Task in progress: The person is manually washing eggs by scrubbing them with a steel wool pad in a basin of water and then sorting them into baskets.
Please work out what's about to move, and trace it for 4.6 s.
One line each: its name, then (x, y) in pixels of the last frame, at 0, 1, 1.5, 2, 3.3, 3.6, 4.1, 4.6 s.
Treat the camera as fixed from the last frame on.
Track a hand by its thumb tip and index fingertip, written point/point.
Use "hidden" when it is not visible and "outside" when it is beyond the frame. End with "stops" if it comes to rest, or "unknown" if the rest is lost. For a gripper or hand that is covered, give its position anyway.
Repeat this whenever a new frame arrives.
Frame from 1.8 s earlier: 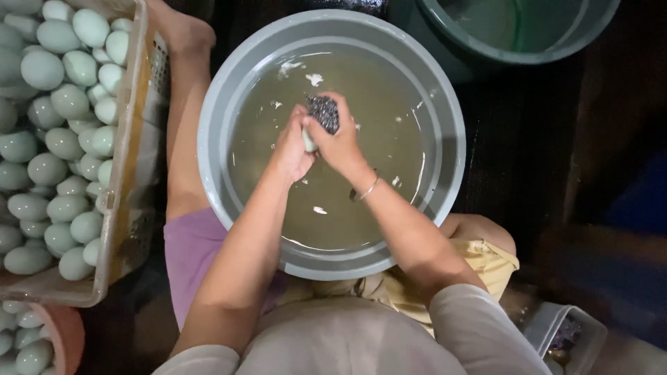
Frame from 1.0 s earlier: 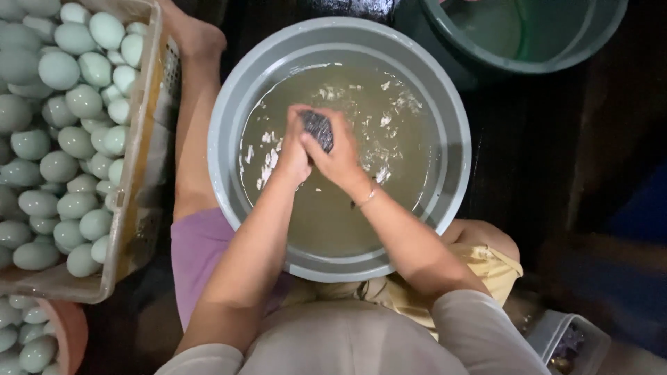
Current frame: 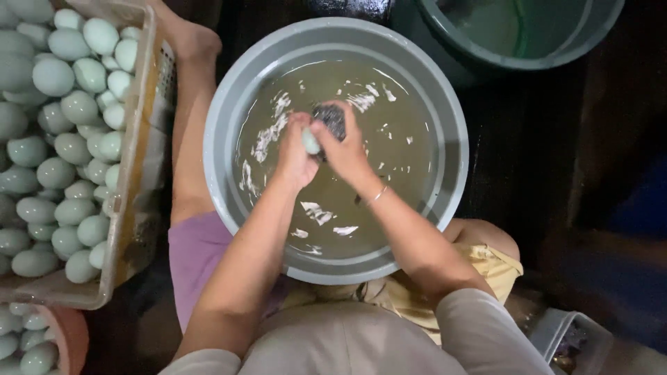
steel wool pad: (329, 122) (310, 136) (337, 108) (345, 107) hidden hidden hidden hidden
left hand: (305, 119)/(308, 123) (297, 110)/(313, 119) (310, 115)/(319, 123) (311, 114)/(324, 128) (332, 156)/(322, 142) (318, 189)/(312, 188) (309, 193)/(302, 190) (298, 199)/(290, 194)
right hand: (315, 123)/(328, 102) (295, 146)/(306, 118) (322, 109)/(335, 92) (330, 109)/(345, 96) (350, 146)/(359, 143) (339, 187)/(350, 182) (321, 220)/(329, 212) (311, 217)/(314, 218)

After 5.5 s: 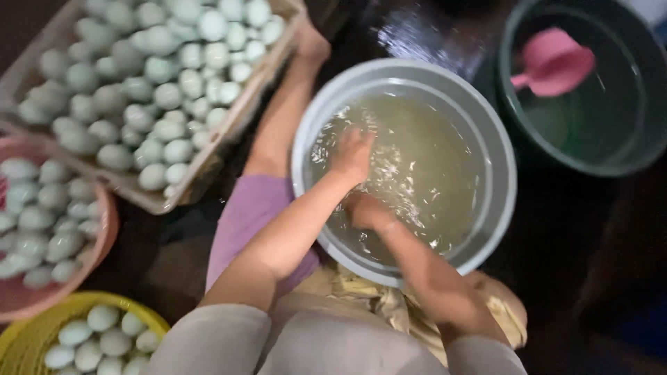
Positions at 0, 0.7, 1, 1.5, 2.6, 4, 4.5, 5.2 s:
steel wool pad: hidden (370, 195) (370, 193) (371, 191) (375, 194) (374, 189) (376, 180) (419, 153)
pale blue egg: (213, 26) (213, 26) (213, 26) (216, 19) outside outside hidden hidden
pale green egg: hidden (355, 195) (354, 193) (356, 190) (362, 194) (362, 188) (363, 175) (374, 147)
left hand: (366, 155)/(370, 137) (175, 25)/outside (215, 42)/(209, 8) (234, 41)/(212, 7) outside outside (308, 140)/(298, 127) (370, 134)/(384, 137)
right hand: (355, 221)/(347, 207) (355, 211)/(351, 182) (353, 208)/(351, 174) (354, 205)/(356, 176) (359, 209)/(367, 178) (359, 202)/(372, 175) (362, 194)/(366, 162) (403, 152)/(424, 137)

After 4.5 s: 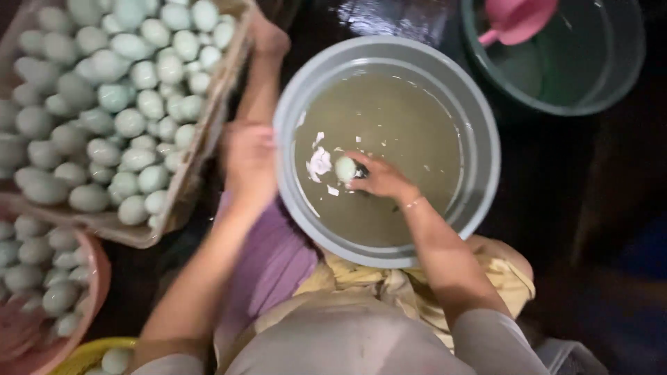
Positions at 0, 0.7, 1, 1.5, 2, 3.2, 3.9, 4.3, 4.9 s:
steel wool pad: (360, 170) (396, 134) (400, 133) (385, 136) (408, 127) (398, 128) (384, 135) (390, 131) (411, 121)
pale green egg: (345, 168) (352, 136) (358, 137) (369, 142) (381, 148) (370, 141) hidden hidden (380, 144)
left hand: (282, 146)/(269, 135) (345, 124)/(359, 125) (353, 118)/(366, 129) (379, 127)/(384, 133) (384, 127)/(385, 134) (363, 113)/(370, 131) (370, 120)/(379, 131) (371, 123)/(375, 134) (378, 124)/(384, 133)
right hand: (348, 187)/(345, 154) (380, 137)/(398, 118) (383, 129)/(395, 119) (373, 132)/(384, 121) (397, 124)/(411, 112) (380, 132)/(407, 114) (369, 132)/(391, 123) (379, 125)/(395, 121) (400, 112)/(419, 109)

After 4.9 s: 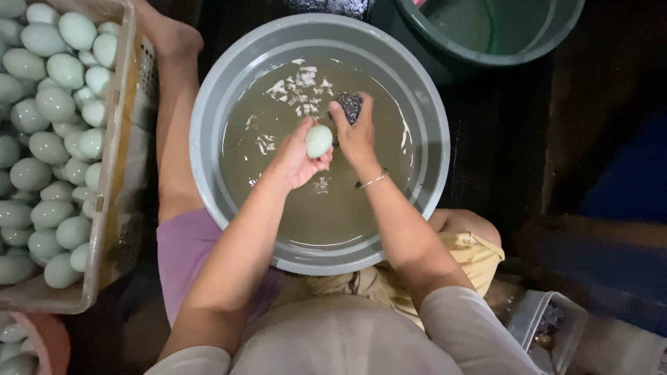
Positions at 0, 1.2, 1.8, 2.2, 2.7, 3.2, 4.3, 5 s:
steel wool pad: (348, 108) (327, 123) (319, 132) (336, 120) (322, 128) (327, 116) (332, 120) (318, 131)
left hand: (312, 119)/(322, 128) (309, 113)/(321, 123) (308, 124)/(321, 129) (303, 119)/(322, 120) (298, 116)/(306, 124) (302, 113)/(318, 128) (312, 123)/(321, 122) (300, 116)/(308, 122)
right hand: (332, 102)/(355, 92) (329, 109)/(342, 107) (302, 137)/(326, 116) (327, 132)/(340, 107) (307, 124)/(322, 110) (300, 142)/(314, 122) (315, 122)/(327, 105) (301, 134)/(315, 113)

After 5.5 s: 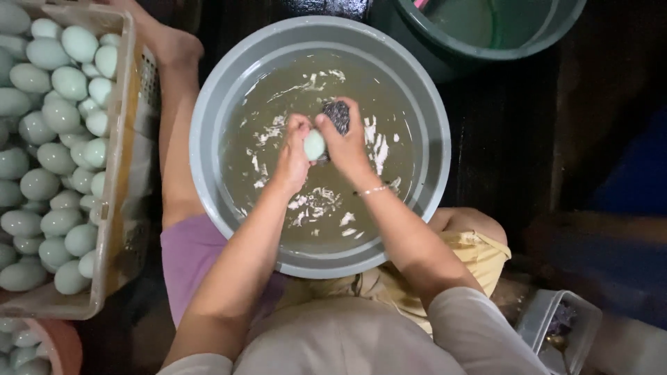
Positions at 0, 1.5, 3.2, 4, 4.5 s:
steel wool pad: (336, 117) (335, 116) (269, 207) (344, 132) (328, 124)
left hand: (302, 123)/(309, 128) (311, 127)/(309, 126) (322, 144)/(315, 142) (317, 129)/(305, 127) (303, 117)/(317, 127)
right hand: (319, 119)/(332, 101) (320, 115)/(336, 94) (269, 194)/(270, 165) (335, 137)/(351, 115) (307, 123)/(321, 108)

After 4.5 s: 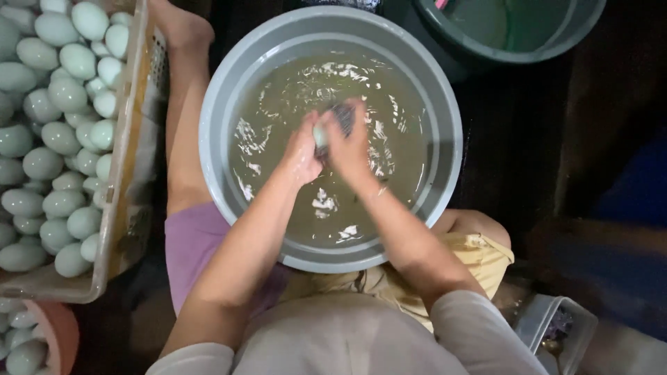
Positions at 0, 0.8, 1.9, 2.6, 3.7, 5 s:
steel wool pad: (340, 119) (338, 111) (319, 126) (321, 124) (347, 104) (326, 123)
pale green egg: (320, 135) (320, 138) (303, 114) hidden (323, 140) hidden
left hand: (314, 110)/(328, 121) (321, 110)/(329, 117) (296, 100)/(315, 109) (317, 111)/(323, 117) (322, 114)/(329, 125) (310, 110)/(322, 115)
right hand: (318, 117)/(333, 102) (332, 110)/(348, 98) (313, 122)/(330, 95) (317, 115)/(333, 98) (334, 99)/(346, 93) (314, 121)/(329, 100)

